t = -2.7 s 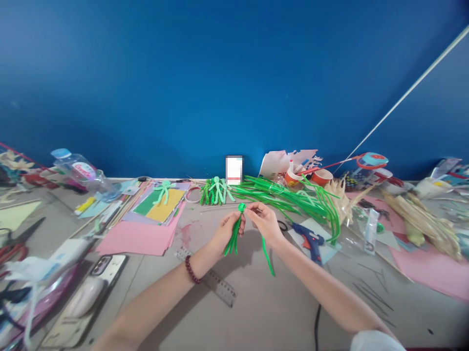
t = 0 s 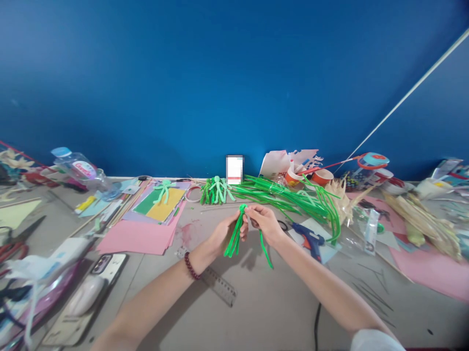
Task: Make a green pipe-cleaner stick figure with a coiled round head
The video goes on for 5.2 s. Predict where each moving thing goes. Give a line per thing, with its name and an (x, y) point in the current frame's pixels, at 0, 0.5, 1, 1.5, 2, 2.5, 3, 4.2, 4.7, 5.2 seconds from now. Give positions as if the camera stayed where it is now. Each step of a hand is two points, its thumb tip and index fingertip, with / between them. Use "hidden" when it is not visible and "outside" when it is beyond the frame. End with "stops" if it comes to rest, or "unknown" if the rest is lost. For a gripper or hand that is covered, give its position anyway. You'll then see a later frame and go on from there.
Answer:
green pipe-cleaner bundle with coiled head: (239, 223) (238, 221) (238, 223) (239, 217) (239, 214) (240, 212) (240, 213) (238, 222) (240, 213) (237, 223)

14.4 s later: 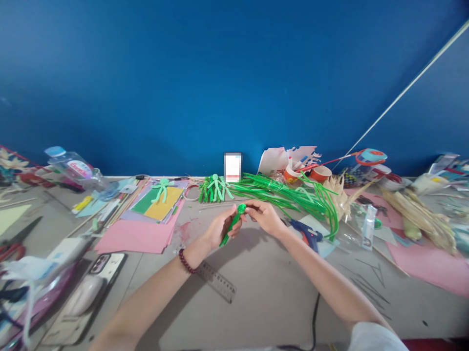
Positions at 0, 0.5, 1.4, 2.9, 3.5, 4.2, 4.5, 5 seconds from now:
left hand: (237, 207)/(244, 221) (241, 211)/(240, 221) (239, 216)/(237, 226) (238, 209)/(245, 223) (243, 213)/(243, 207) (242, 214)/(246, 215) (243, 212)/(244, 218) (243, 211)/(247, 214)

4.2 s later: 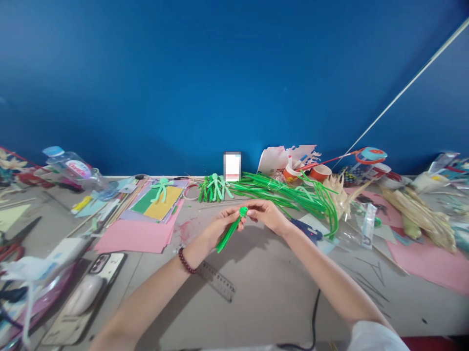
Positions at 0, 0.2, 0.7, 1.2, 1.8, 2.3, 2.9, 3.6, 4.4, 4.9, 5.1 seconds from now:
green pipe-cleaner bundle with coiled head: (235, 225) (235, 224) (235, 225) (234, 223) (241, 218) (240, 219) (239, 215) (240, 213) (241, 214) (242, 216) (243, 219)
left hand: (242, 213)/(246, 214) (243, 211)/(244, 217) (242, 210)/(247, 214) (240, 210)/(239, 225) (242, 215)/(244, 226) (245, 221)/(241, 228) (245, 216)/(244, 222) (244, 216)/(243, 223) (243, 215)/(243, 223) stops

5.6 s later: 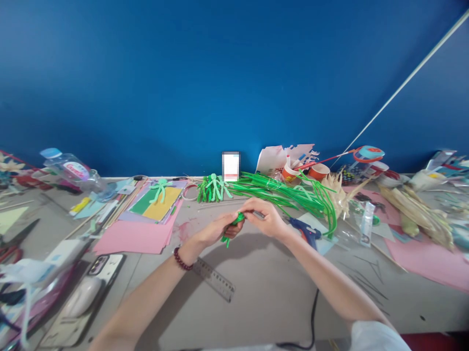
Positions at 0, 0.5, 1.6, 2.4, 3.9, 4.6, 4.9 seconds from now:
left hand: (238, 213)/(235, 227) (238, 214)/(236, 231) (240, 214)/(243, 221) (237, 216)/(238, 231) (243, 215)/(247, 225) (243, 218)/(246, 230) (247, 216)/(246, 222)
right hand: (246, 213)/(238, 213) (243, 219)/(237, 215) (243, 215)/(238, 210) (244, 219)/(239, 216) (250, 213)/(245, 210) (247, 215)/(243, 212) (246, 210)/(243, 205)

